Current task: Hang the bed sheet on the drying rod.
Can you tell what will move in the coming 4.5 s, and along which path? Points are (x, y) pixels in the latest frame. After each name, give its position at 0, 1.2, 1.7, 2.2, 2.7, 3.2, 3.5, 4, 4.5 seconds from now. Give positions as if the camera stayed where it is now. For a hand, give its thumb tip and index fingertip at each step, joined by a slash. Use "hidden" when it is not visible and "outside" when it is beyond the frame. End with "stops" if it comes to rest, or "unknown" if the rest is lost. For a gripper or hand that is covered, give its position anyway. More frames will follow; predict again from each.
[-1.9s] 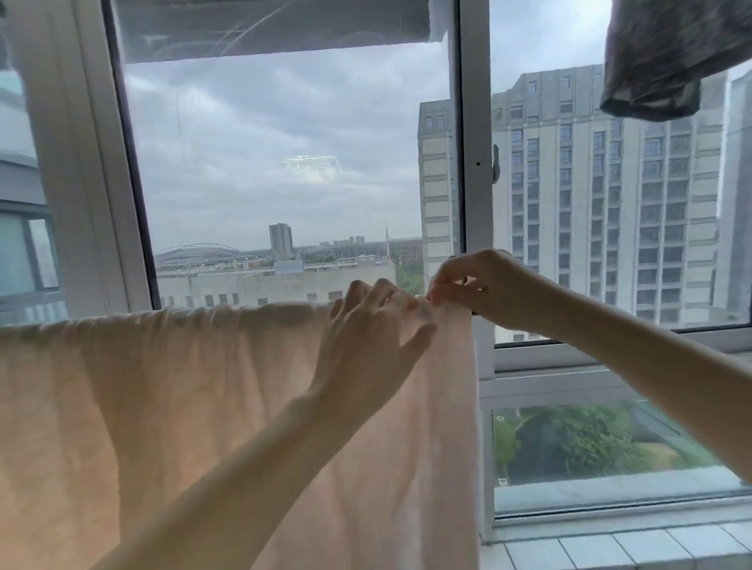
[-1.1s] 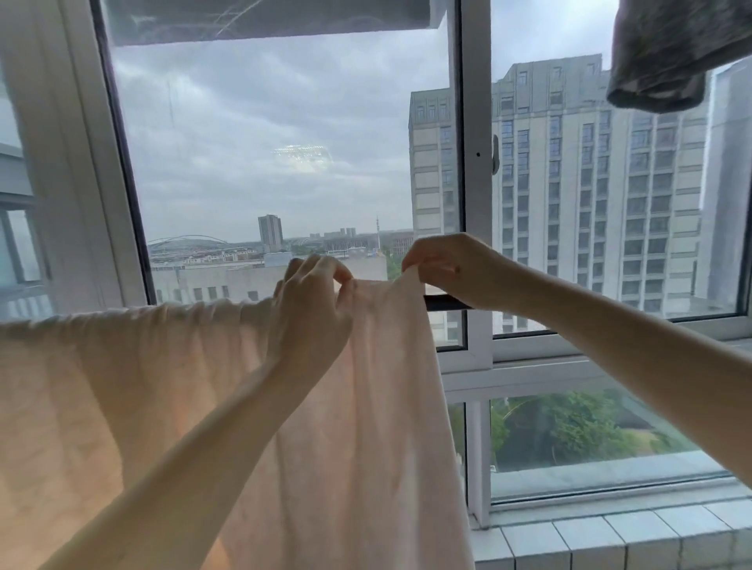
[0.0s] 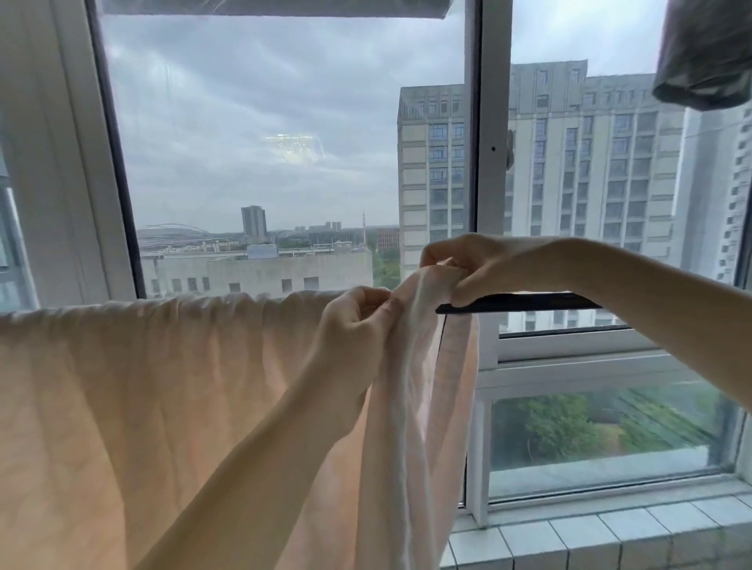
peach patterned bed sheet: (223, 417) (391, 407) (396, 399) (413, 406) (440, 411) (434, 467) (424, 516) (385, 506) (382, 525)
left hand: (398, 299)/(406, 306) (565, 291)/(552, 294) (579, 297)/(590, 305) (561, 294)/(573, 308) (590, 282)/(588, 292) (627, 313)/(599, 311) (578, 415)/(564, 415) (534, 565)/(524, 558) outside
right hand: (446, 311)/(431, 297) (556, 287)/(546, 273) (567, 286)/(568, 287) (583, 326)/(564, 317) (595, 343)/(555, 326) (577, 329)/(575, 338) (575, 391)/(579, 385) (560, 558)/outside outside

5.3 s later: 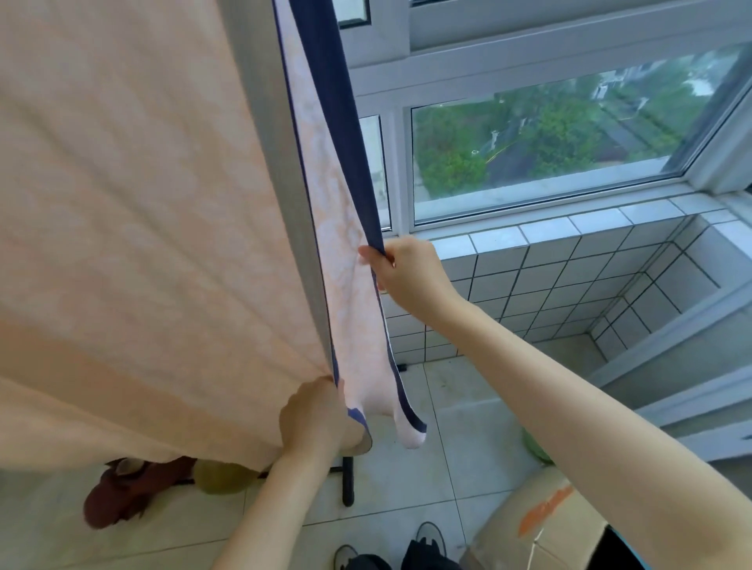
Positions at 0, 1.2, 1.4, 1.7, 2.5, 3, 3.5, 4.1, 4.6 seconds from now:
peach patterned bed sheet: (182, 241) (193, 237) (191, 237) (168, 234) (143, 216) (166, 214) (140, 220) (133, 211) (127, 193)
left hand: (339, 375)/(333, 398) (371, 366)/(366, 388) (370, 354)/(363, 390) (358, 357)/(359, 381) (287, 235)/(274, 281) (343, 244)/(335, 274) (303, 210)/(299, 248) (312, 175)/(307, 204) (308, 170)/(304, 197)
right hand: (363, 243)/(373, 272) (359, 245)/(369, 271) (365, 257)/(351, 251) (326, 318)/(341, 247) (362, 304)/(375, 326) (410, 278)/(424, 299) (379, 309)/(391, 311) (371, 352)/(379, 343) (391, 319)/(394, 326)

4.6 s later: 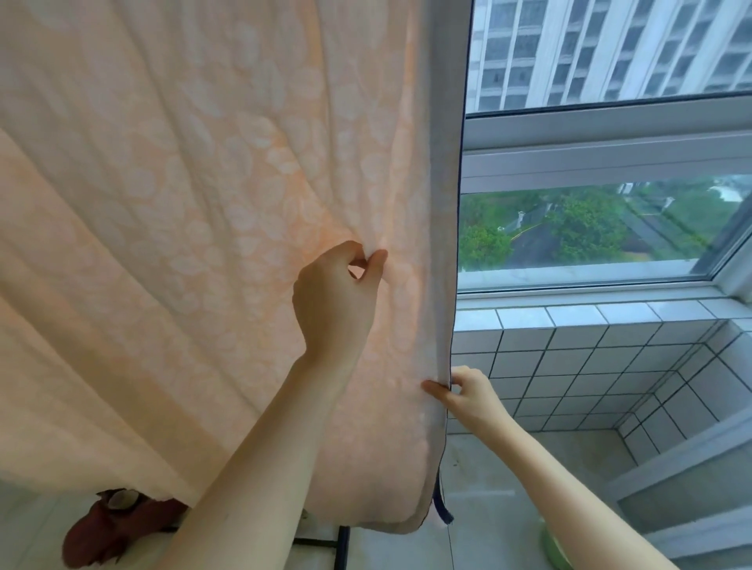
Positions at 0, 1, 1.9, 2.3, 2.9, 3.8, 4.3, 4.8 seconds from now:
peach patterned bed sheet: (229, 247) (115, 224) (135, 161) (102, 163) (63, 187) (101, 190) (38, 179) (42, 178)
left hand: (379, 248)/(372, 268) outside outside outside outside outside outside outside
right hand: (424, 383)/(425, 390) outside outside outside outside outside outside outside

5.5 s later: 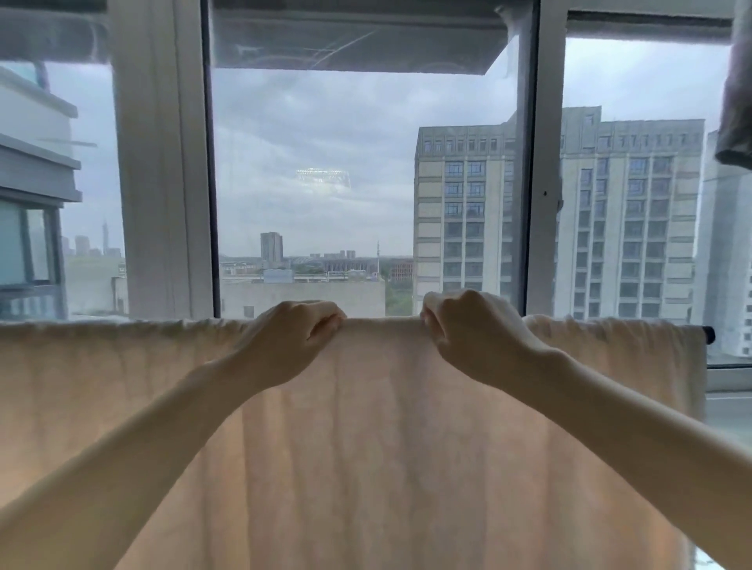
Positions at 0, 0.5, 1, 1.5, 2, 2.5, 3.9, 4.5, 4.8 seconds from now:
peach patterned bed sheet: (364, 447) (259, 465) (224, 477) (169, 497) (199, 467) (191, 479) (118, 457) (10, 470) outside
left hand: (340, 317)/(341, 329) (165, 322)/(174, 328) (132, 323)/(138, 332) (95, 319)/(102, 327) (124, 260)/(130, 269) (121, 295)/(114, 319) (30, 314)/(40, 324) outside outside
right hand: (426, 308)/(438, 324) (300, 316)/(310, 321) (336, 311)/(338, 318) (257, 320)/(273, 330) (304, 249)/(310, 255) (271, 308)/(295, 324) (141, 325)/(172, 326) (107, 307)/(112, 315) outside

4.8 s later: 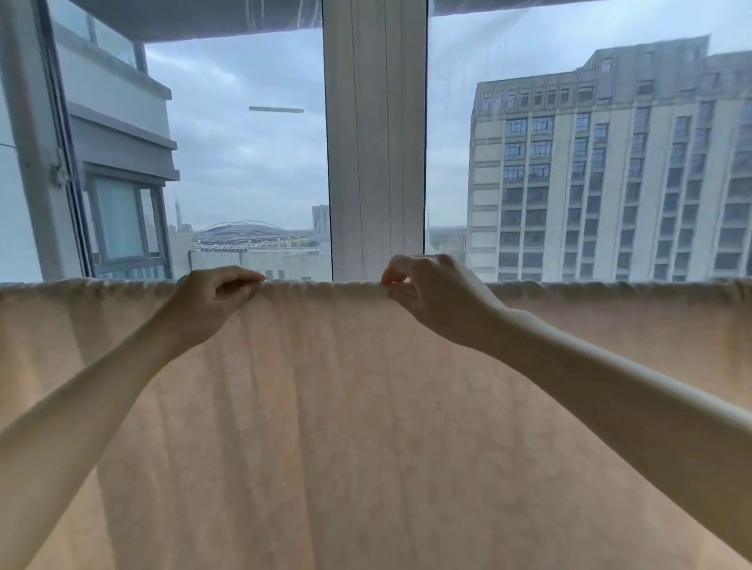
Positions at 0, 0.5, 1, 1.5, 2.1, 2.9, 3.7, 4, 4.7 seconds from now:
peach patterned bed sheet: (370, 423) (354, 423) (360, 422) (329, 411) (317, 388) (203, 403) (132, 411) (132, 417) (124, 385)
left hand: (256, 289)/(268, 282) (234, 269)/(240, 272) (224, 278)/(232, 282) (223, 272)/(227, 283) (280, 276)/(286, 281) (93, 286)/(114, 278) (90, 287)/(89, 281) (86, 278)/(90, 280) (37, 292)/(49, 288)
right hand: (386, 287)/(386, 281) (477, 249)/(479, 251) (525, 267)/(538, 296) (383, 277)/(390, 286) (355, 276)/(362, 279) (170, 286)/(185, 275) (162, 284)/(178, 282) (148, 283)/(139, 278) (161, 273)/(161, 271)

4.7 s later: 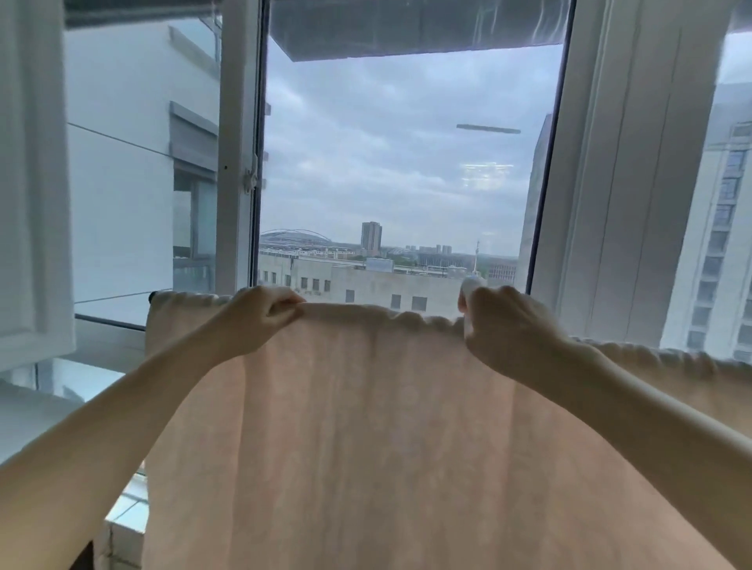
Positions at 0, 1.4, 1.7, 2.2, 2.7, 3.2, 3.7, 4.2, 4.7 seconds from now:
peach patterned bed sheet: (417, 447) (285, 438) (252, 427) (249, 412) (226, 430) (207, 438) (189, 450) (227, 427) (217, 428)
left hand: (304, 312)/(310, 307) (172, 317)/(171, 328) (155, 298)/(136, 333) (148, 261)/(155, 257) (58, 337)/(65, 336) outside/(0, 373) (67, 408)/(67, 426) (141, 317)/(147, 320) (152, 297)/(157, 301)
right hand: (474, 313)/(470, 310) (278, 291)/(285, 307) (243, 293)/(263, 318) (247, 280)/(262, 299) (212, 267)/(219, 281) (193, 277)/(190, 285) (172, 289)/(171, 299) (190, 270)/(196, 279) (195, 277)/(207, 295)

